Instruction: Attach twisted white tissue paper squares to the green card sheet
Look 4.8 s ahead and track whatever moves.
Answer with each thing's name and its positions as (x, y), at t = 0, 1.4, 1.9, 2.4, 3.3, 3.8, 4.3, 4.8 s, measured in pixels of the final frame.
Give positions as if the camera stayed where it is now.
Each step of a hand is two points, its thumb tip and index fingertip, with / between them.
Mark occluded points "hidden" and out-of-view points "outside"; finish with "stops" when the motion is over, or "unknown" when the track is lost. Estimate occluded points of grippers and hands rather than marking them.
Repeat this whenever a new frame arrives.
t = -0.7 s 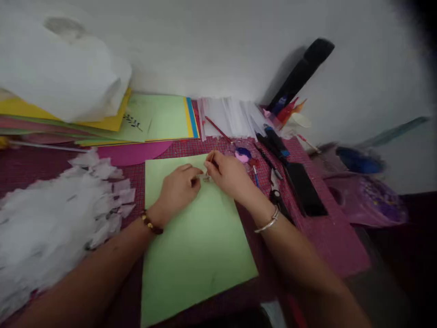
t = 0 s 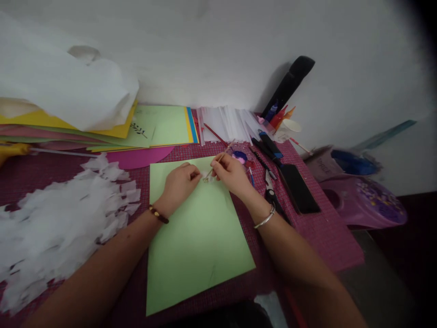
tan tweezers: (221, 159) (221, 160) (221, 160) (220, 161) hidden hidden hidden (197, 185)
small white tissue square: hidden hidden hidden hidden (139, 186) (140, 200) (149, 210) (147, 204)
left hand: (198, 175)/(198, 178) (101, 166)/(100, 159) (94, 155)/(98, 154) (94, 157)/(95, 155) (143, 194)/(128, 198) (141, 193)/(130, 206) (153, 193)/(153, 212) (147, 205)/(156, 203)
right hand: (212, 161)/(213, 165) (211, 166)/(211, 171) (212, 166)/(211, 170) (211, 167)/(211, 170) (142, 196)/(152, 189) (146, 204)/(156, 193) (162, 204)/(164, 197) (167, 192)/(176, 188)

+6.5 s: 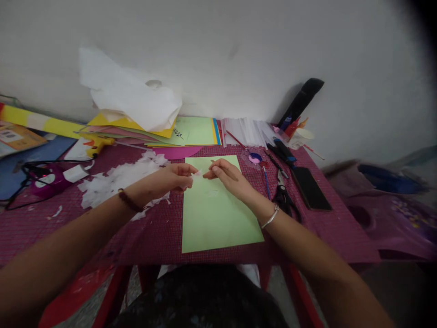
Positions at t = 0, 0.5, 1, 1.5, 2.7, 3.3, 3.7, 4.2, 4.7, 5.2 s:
tan tweezers: (220, 168) (216, 176) (219, 176) (222, 176) (220, 177) (256, 149) (238, 156) (238, 157) stops
small white tissue square: (193, 176) (200, 183) (205, 181) (199, 178) (205, 183) (223, 162) (217, 163) (221, 162) (223, 165) (228, 169)
left hand: (194, 184)/(199, 177) (205, 186)/(206, 171) (208, 184)/(202, 189) (202, 183)/(201, 183) (205, 182)/(201, 185) (224, 160)/(220, 161) (217, 161)/(214, 163) (219, 159)/(217, 163) (221, 163)/(220, 166) (224, 170)/(226, 173)
right hand: (211, 167)/(213, 170) (202, 180)/(211, 174) (207, 180)/(212, 174) (214, 183)/(217, 177) (212, 182)/(216, 179) (249, 146)/(240, 155) (229, 161)/(228, 166) (231, 160)/(230, 165) (233, 159)/(231, 164) (234, 157)/(232, 162)

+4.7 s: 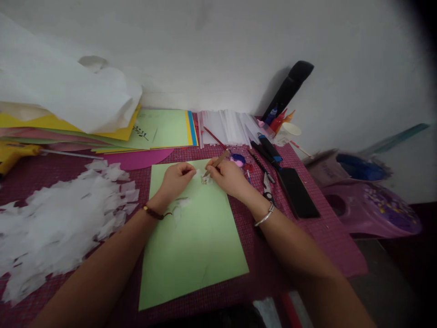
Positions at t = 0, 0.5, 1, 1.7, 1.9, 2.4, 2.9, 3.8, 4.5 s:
small white tissue square: (198, 173) (205, 178) (205, 179) (205, 177) hidden hidden hidden hidden hidden
small white tissue square: (184, 202) (184, 202) (184, 202) (184, 202) (184, 202) (186, 202) (195, 190) (184, 186) (182, 165)
left hand: (194, 172)/(194, 176) (199, 180)/(202, 184) (199, 181)/(202, 184) (198, 177)/(200, 179) (195, 176)/(199, 177) (181, 200)/(183, 198) (191, 193)/(191, 192) (188, 188)/(189, 186) (184, 167)/(177, 166)

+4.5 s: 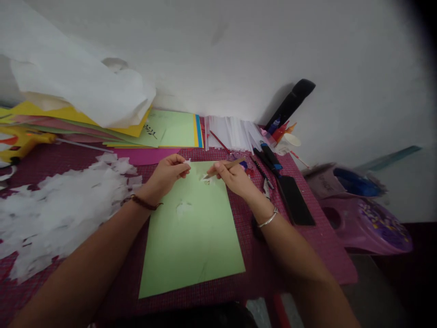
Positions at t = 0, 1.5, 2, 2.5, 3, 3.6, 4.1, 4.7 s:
small white tissue square: (188, 164) (210, 176) (209, 177) (208, 177) hidden hidden hidden hidden
small white tissue square: (186, 207) (186, 207) (186, 207) (186, 207) (190, 199) (197, 180) (200, 188) (204, 178)
left hand: (190, 166)/(184, 164) (205, 179)/(207, 180) (204, 176)/(205, 179) (202, 165)/(201, 165) (184, 201)/(192, 199) (195, 180)/(193, 180) (198, 188)/(195, 190) (201, 181)/(202, 182)
right hand: (215, 163)/(209, 174) (221, 159)/(220, 167) (215, 165)/(218, 174) (212, 169)/(213, 177) (222, 158)/(220, 169) (215, 166)/(216, 175) (222, 162)/(220, 171) (219, 162)/(218, 170)

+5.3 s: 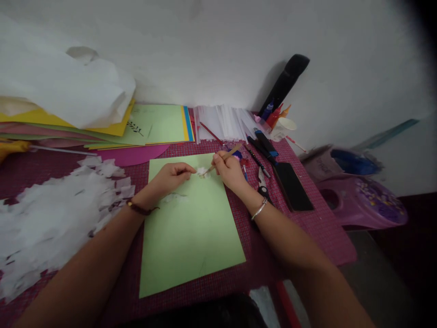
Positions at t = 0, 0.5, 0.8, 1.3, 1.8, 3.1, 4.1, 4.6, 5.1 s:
tan tweezers: (223, 159) (226, 157) (223, 159) (222, 158) (223, 159) (220, 160) (216, 169) (227, 158) (223, 156)
small white tissue square: (193, 173) (193, 172) (192, 172) (193, 173) (193, 173) (191, 175) (194, 174) (186, 166) (192, 170)
left hand: (191, 175)/(196, 174) (190, 175)/(195, 174) (190, 175)/(195, 174) (190, 176)/(194, 175) (190, 175)/(194, 175) (189, 178)/(192, 179) (196, 181)/(191, 179) (190, 167)/(184, 167) (192, 173)/(189, 174)
right hand: (214, 155)/(214, 166) (217, 152)/(216, 163) (212, 155)/(212, 164) (213, 155)/(213, 163) (212, 156)/(213, 167) (213, 156)/(215, 166) (196, 169)/(203, 174) (213, 160)/(211, 160) (213, 161)/(214, 165)

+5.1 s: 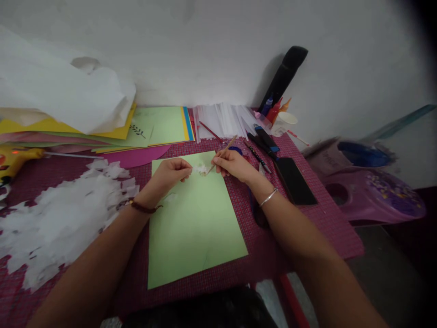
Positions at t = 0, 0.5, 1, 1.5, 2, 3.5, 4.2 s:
tan tweezers: (222, 154) (221, 154) (218, 156) (218, 154) (216, 158) (220, 155) (211, 166)
small white tissue square: (193, 169) (207, 170) (205, 168) (206, 169) (205, 168) (200, 171) hidden
small white tissue square: (171, 198) (171, 198) (171, 198) (171, 198) (171, 198) (167, 200) (192, 169)
left hand: (192, 171)/(190, 172) (201, 175)/(203, 177) (200, 167)/(201, 170) (201, 171)/(201, 174) (202, 168)/(200, 171) (166, 199)/(166, 196) (197, 172)/(191, 168)
right hand: (212, 159)/(214, 163) (213, 156)/(215, 160) (211, 159)/(212, 162) (214, 153)/(216, 157) (209, 160)/(211, 164) (207, 157)/(210, 164) (196, 171)/(199, 167)

